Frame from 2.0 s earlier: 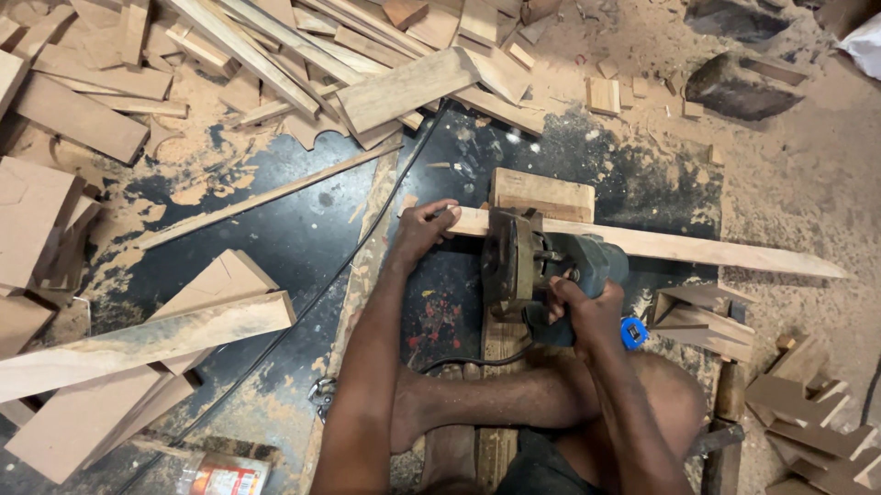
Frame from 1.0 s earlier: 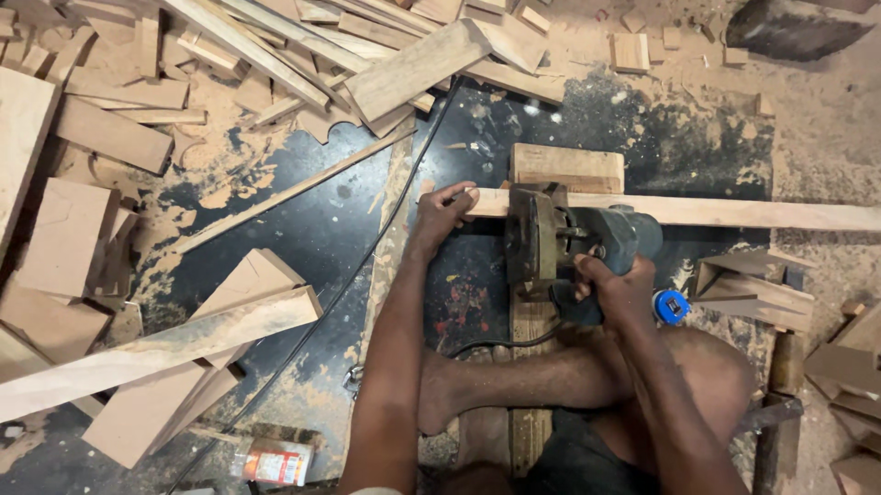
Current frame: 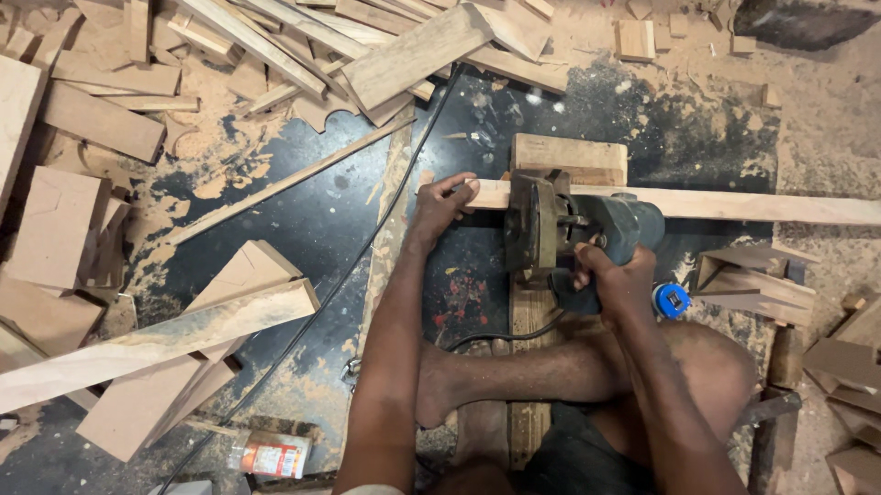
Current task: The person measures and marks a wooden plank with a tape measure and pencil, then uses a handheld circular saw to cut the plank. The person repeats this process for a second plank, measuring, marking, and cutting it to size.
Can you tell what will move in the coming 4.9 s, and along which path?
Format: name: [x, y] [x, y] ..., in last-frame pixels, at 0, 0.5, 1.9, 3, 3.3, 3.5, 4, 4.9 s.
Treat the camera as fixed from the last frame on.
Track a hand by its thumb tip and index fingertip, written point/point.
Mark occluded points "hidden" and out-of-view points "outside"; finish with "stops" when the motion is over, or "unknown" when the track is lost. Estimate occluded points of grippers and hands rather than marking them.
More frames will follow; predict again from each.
handheld circular saw: [578, 238] [578, 235] [579, 224] [579, 201] [578, 199] [578, 197] [442, 164] [411, 127]
small cut wood block: [487, 194] [488, 193] [490, 194] [490, 193] [472, 192] [442, 205] [404, 292] [432, 306]
left hand: [481, 180]/[479, 171] [481, 179]/[480, 171] [483, 179]/[481, 171] [485, 174]/[485, 167] [461, 181]/[459, 165] [424, 205]/[427, 192] [414, 314]/[399, 307] [436, 329]/[400, 290]
right hand: [581, 247]/[590, 248] [581, 243]/[591, 244] [581, 231]/[590, 233] [581, 212]/[589, 213] [585, 204]/[612, 181] [582, 201]/[599, 182] [482, 146]/[491, 145] [456, 54]/[445, 77]

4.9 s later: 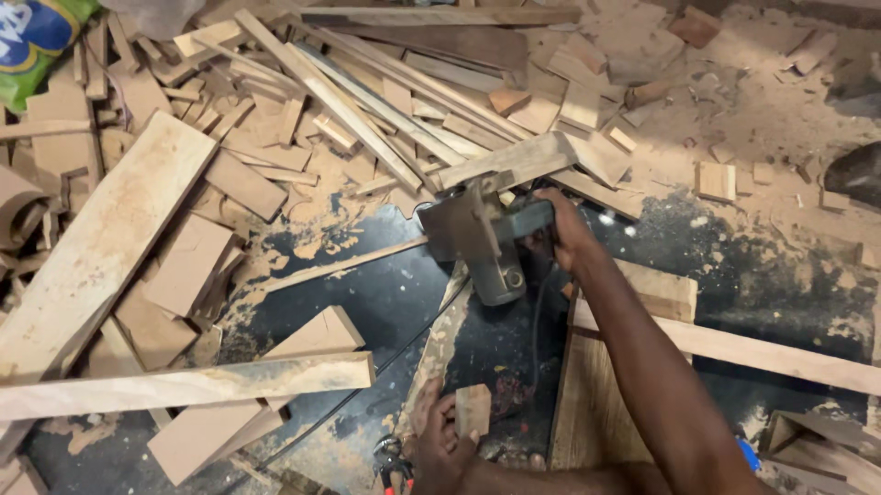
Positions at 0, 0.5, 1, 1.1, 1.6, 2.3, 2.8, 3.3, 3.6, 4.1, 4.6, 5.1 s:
small cut wood block: [472, 410] [496, 383] [607, 438] [614, 442] [614, 435] [666, 445] outside outside outside outside outside [697, 472]
wooden holder with notched side panels: [823, 454] [823, 454] [823, 454] [823, 454] [823, 454] [767, 409] [622, 368] [623, 375] [626, 376] [623, 372] [629, 372] [631, 364]
left hand: [471, 436]/[444, 385] [490, 410]/[482, 363] [585, 452]/[584, 410] [593, 457]/[596, 415] [606, 460]/[597, 411] [646, 474]/[652, 423] outside/[764, 493] outside outside/[714, 488] outside [677, 489]/[685, 484] [669, 460]/[666, 457]
right hand: [537, 187]/[524, 203] [529, 343]/[506, 334] [653, 439]/[617, 414] [677, 473]/[645, 444] outside outside [689, 481]/[717, 445] outside/[718, 462] outside/[729, 451] [693, 489]/[664, 458] outside/[687, 461] [691, 478]/[705, 458]

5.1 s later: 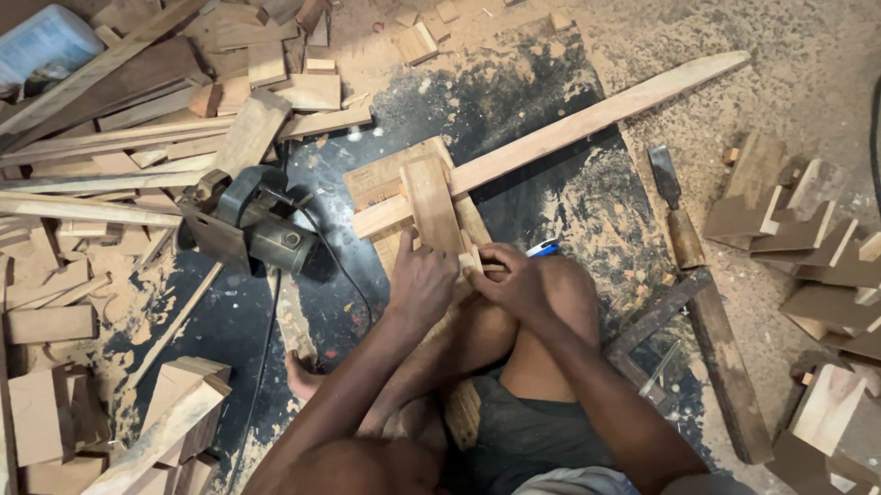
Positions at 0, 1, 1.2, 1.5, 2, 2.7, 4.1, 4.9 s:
small cut wood block: [467, 263] hidden hidden hidden [462, 260] [560, 349] [550, 376] [527, 367]
wooden holder with notched side panels: [438, 220] [440, 222] [438, 221] [435, 221] [452, 250] [549, 347] [538, 374] [515, 366]
left hand: [442, 270]/[443, 269] [456, 243]/[452, 248] [463, 247]/[453, 247] [457, 238]/[454, 242] [422, 231]/[426, 204] [492, 366]/[510, 300] [522, 375]/[543, 306] [504, 385]/[534, 326]
right hand: [465, 270]/[471, 249] [468, 262]/[474, 245] [469, 261]/[475, 248] [470, 259]/[476, 250] [481, 259]/[488, 238] [577, 334]/[588, 316] [557, 357]/[559, 328] [577, 380]/[566, 332]

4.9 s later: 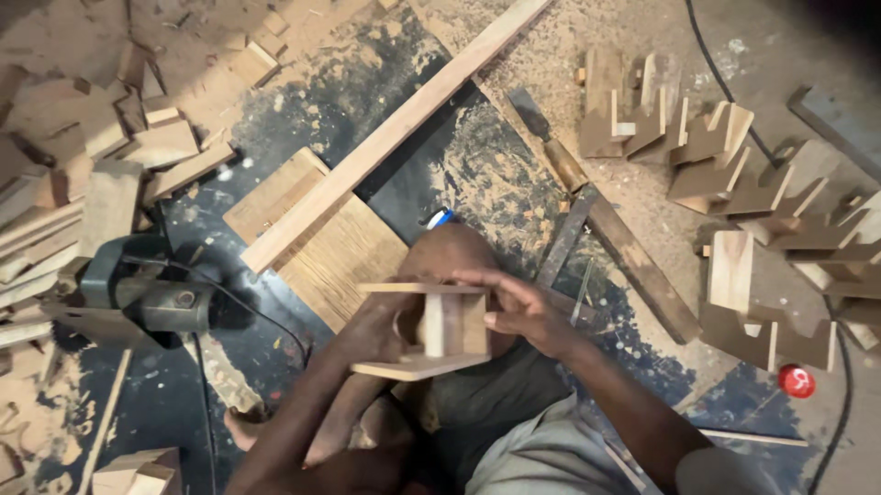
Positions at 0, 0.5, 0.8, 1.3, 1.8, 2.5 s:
small cut wood block: [439, 325] [434, 332] [464, 309] [675, 278] [710, 241] [708, 239]
wooden holder with notched side panels: [429, 327] [417, 320] [452, 297] [642, 253] [690, 226] [687, 224]
left hand: [430, 349]/[436, 285] [404, 367]/[413, 292] [400, 341]/[441, 239] [382, 339]/[411, 272] [368, 345]/[393, 272] [328, 317]/[328, 273]
right hand: [484, 318]/[464, 279] [481, 328]/[468, 301] [504, 310]/[484, 285] [669, 300]/[670, 285] [703, 243]/[694, 243] [655, 279]/[661, 276]

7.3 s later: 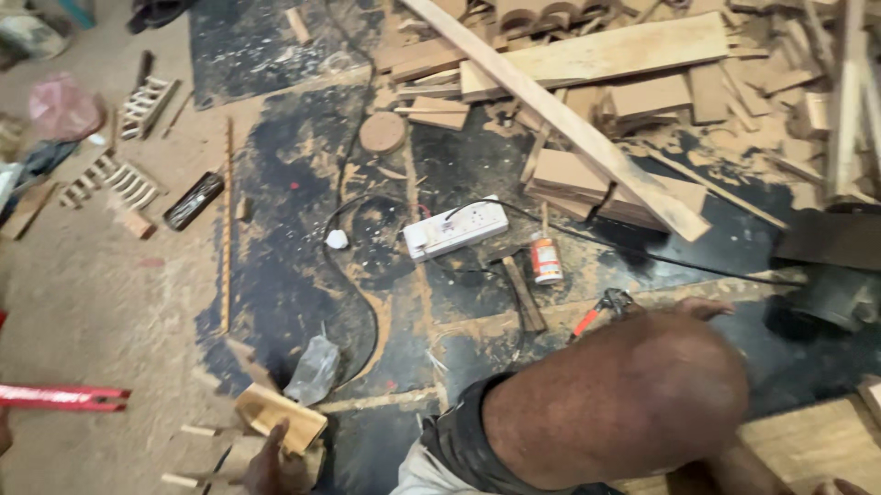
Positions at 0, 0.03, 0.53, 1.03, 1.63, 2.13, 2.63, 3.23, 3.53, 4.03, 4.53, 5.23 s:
wooden holder with yellowish base: [262, 437] [262, 433] [271, 409] [395, 355] [411, 344] [690, 289] outside outside outside outside outside outside
left hand: [292, 424]/[278, 399] [293, 422]/[278, 398] [273, 415]/[274, 410] [390, 367]/[394, 370] [389, 349]/[393, 350] [629, 267]/[645, 264] [795, 445]/[790, 435] [818, 436]/[843, 409] outside [849, 480]/outside [853, 461]/outside [825, 458]/[860, 432]
right hand: [811, 449]/[827, 460] [814, 451]/[830, 463] [833, 471]/[850, 480] [825, 472]/[842, 477] [827, 470]/[837, 469] outside/[865, 405] outside outside outside outside outside outside

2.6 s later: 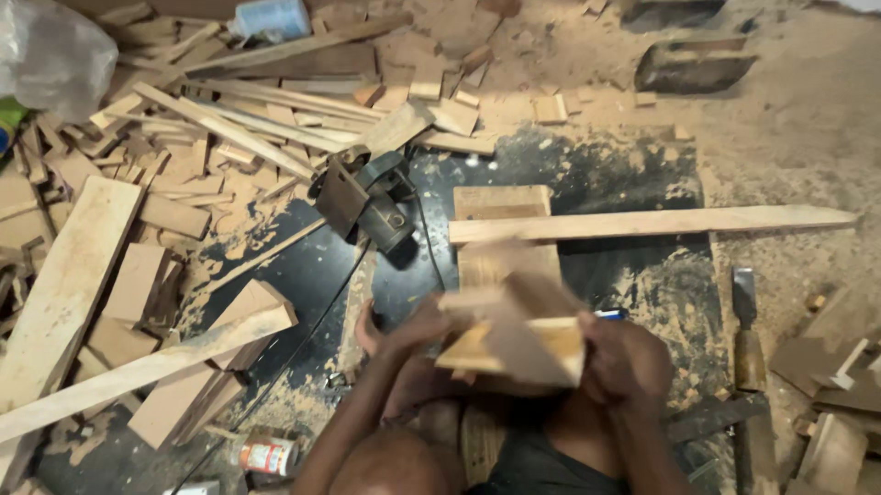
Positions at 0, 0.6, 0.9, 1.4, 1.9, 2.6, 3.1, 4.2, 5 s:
wooden holder with yellowish base: [512, 327] [528, 263] [553, 257] [544, 275] [536, 276] [533, 282] [538, 276] [535, 250] [535, 250]
blue tape measure: [608, 315] [608, 315] [608, 315] [608, 315] [608, 315] [605, 309] [688, 307] [493, 290] [467, 297]
left hand: [471, 320]/[467, 313] [465, 309]/[453, 274] [517, 308]/[503, 244] [493, 312]/[484, 259] [479, 310]/[480, 261] [478, 318]/[470, 271] [497, 319]/[486, 263] [507, 304]/[502, 252] [480, 304]/[487, 267]
right hand: [587, 315]/[555, 312] [562, 297]/[560, 280] [553, 306]/[562, 278] [707, 410]/[722, 406] [646, 426]/[680, 402] [608, 322]/[617, 287] [683, 280]/[689, 299] [516, 309]/[524, 283] [534, 303]/[538, 296]

